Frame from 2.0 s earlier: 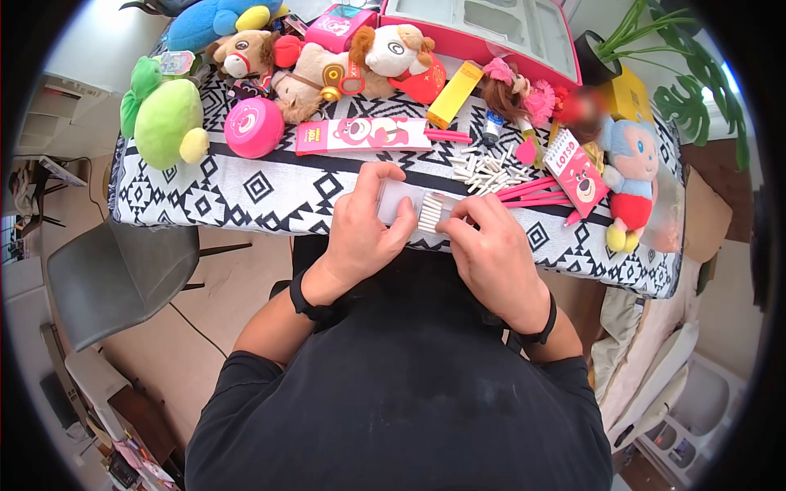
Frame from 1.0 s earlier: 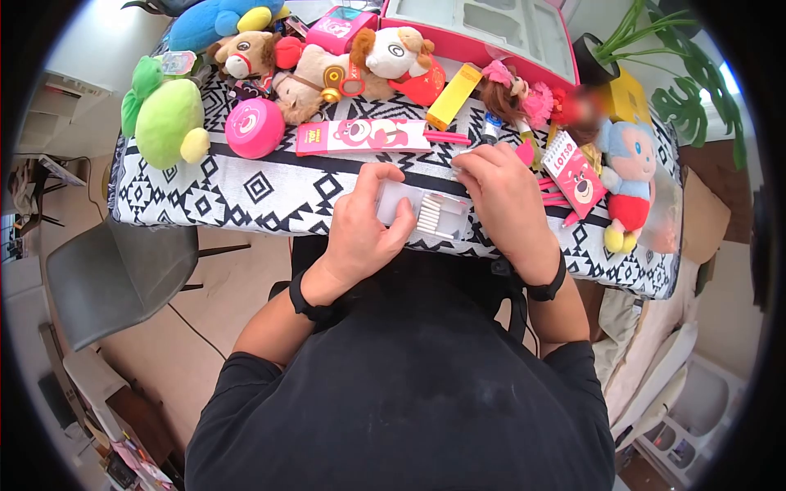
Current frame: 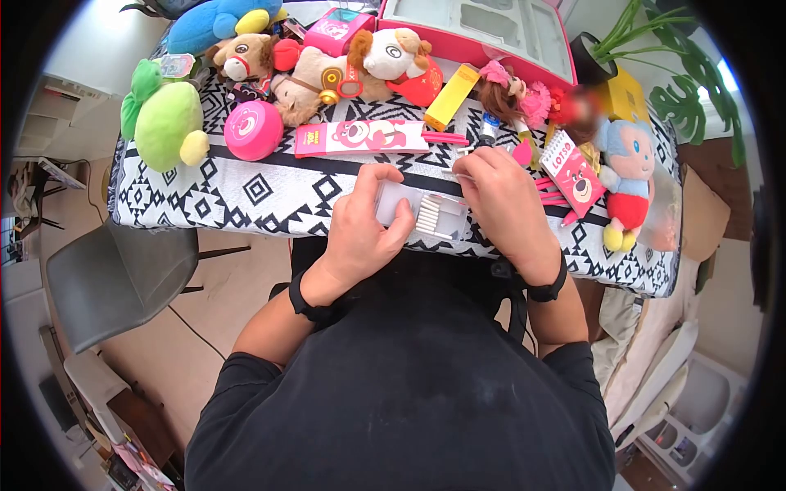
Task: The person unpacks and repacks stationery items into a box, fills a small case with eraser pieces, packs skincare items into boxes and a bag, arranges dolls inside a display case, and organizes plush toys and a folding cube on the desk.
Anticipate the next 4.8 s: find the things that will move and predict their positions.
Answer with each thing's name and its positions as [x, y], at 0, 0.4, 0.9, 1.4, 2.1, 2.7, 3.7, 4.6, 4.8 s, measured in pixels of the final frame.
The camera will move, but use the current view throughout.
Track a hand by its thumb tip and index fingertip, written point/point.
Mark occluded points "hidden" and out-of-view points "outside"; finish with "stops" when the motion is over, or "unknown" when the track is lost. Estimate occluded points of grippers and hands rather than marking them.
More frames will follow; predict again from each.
small white eraser piece: [462, 176] [456, 184] hidden hidden [442, 233] stops
right hand: [466, 181]/[463, 174] [463, 186]/[462, 180] [466, 179]/[466, 173] [452, 227]/[455, 221] [453, 233]/[458, 229] [468, 178]/[471, 173] [453, 217]/[453, 209] stops

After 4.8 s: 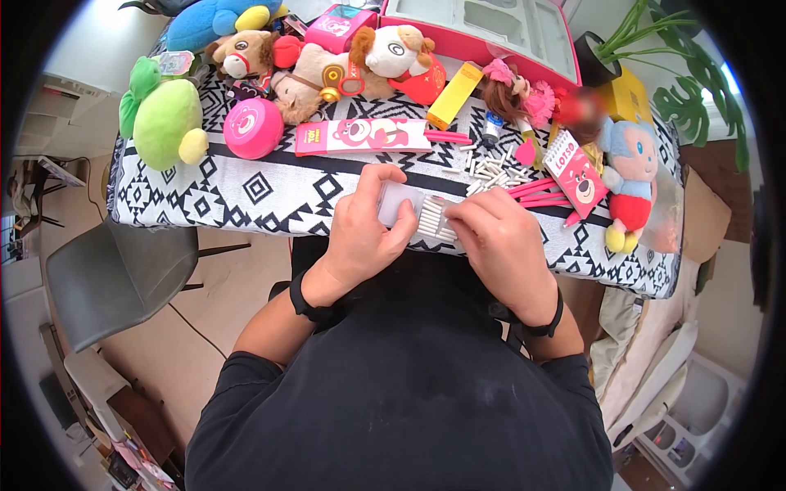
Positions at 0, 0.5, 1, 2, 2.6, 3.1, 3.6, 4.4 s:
small white eraser piece: hidden hidden hidden hidden [473, 197] [474, 199] [471, 187] [451, 215]
right hand: [457, 222]/[457, 214] [464, 181]/[464, 170] [466, 173]/[469, 170] [474, 203]/[477, 197] [487, 197]/[482, 188] [479, 204]/[480, 193] [478, 192]/[479, 184] [459, 221]/[460, 212]

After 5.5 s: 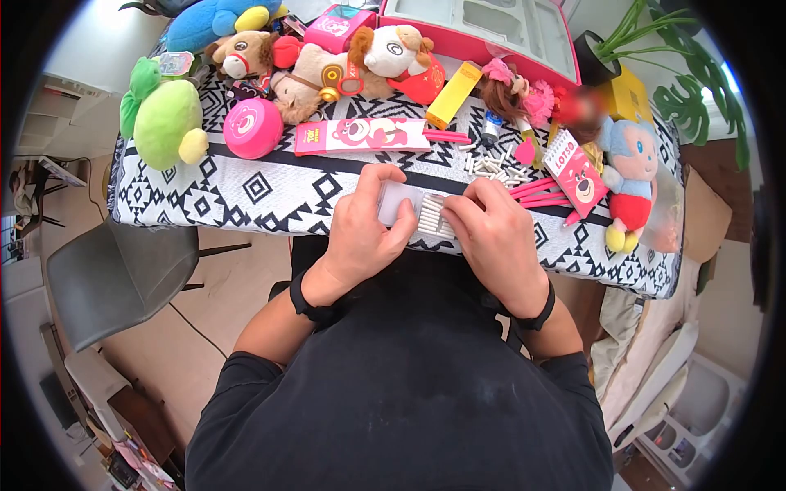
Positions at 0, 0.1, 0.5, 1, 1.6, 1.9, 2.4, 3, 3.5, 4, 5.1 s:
small white eraser piece: hidden hidden hidden hidden hidden hidden hidden [487, 167] [461, 195] [447, 203] hidden
right hand: [453, 215]/[456, 208] [451, 214]/[456, 208] [460, 219]/[462, 213] [464, 222]/[461, 216] [498, 180]/[500, 168] [490, 172]/[492, 160] [488, 165]/[488, 158] [488, 170]/[491, 162] [473, 204]/[478, 194] [458, 215]/[461, 208] [458, 215]/[461, 208]

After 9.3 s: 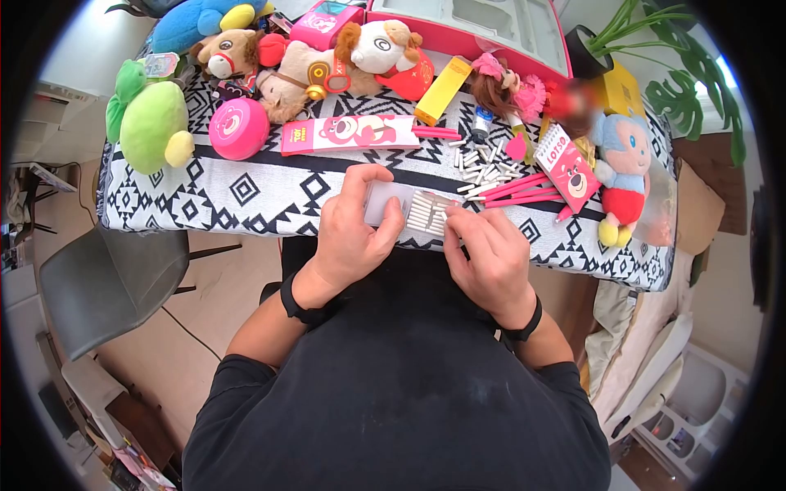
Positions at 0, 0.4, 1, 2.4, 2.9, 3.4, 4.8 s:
right hand: [454, 229]/[455, 215] [450, 229]/[452, 214] [443, 237]/[442, 222] [440, 229]/[443, 216] [488, 175]/[472, 154] [481, 176]/[480, 166] [429, 227]/[428, 214]

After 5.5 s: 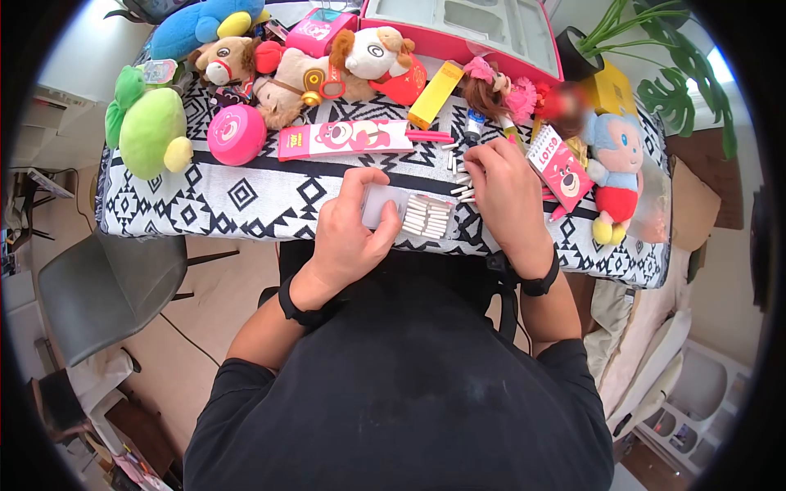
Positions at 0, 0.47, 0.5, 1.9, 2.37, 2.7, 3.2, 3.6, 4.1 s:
right hand: [472, 165]/[474, 158] [468, 174]/[468, 159] [468, 173]/[469, 158] [427, 225]/[421, 215] [427, 216]/[424, 204] [449, 169]/[461, 159] [458, 169]/[458, 161] [456, 172]/[458, 164] [428, 218]/[423, 206]

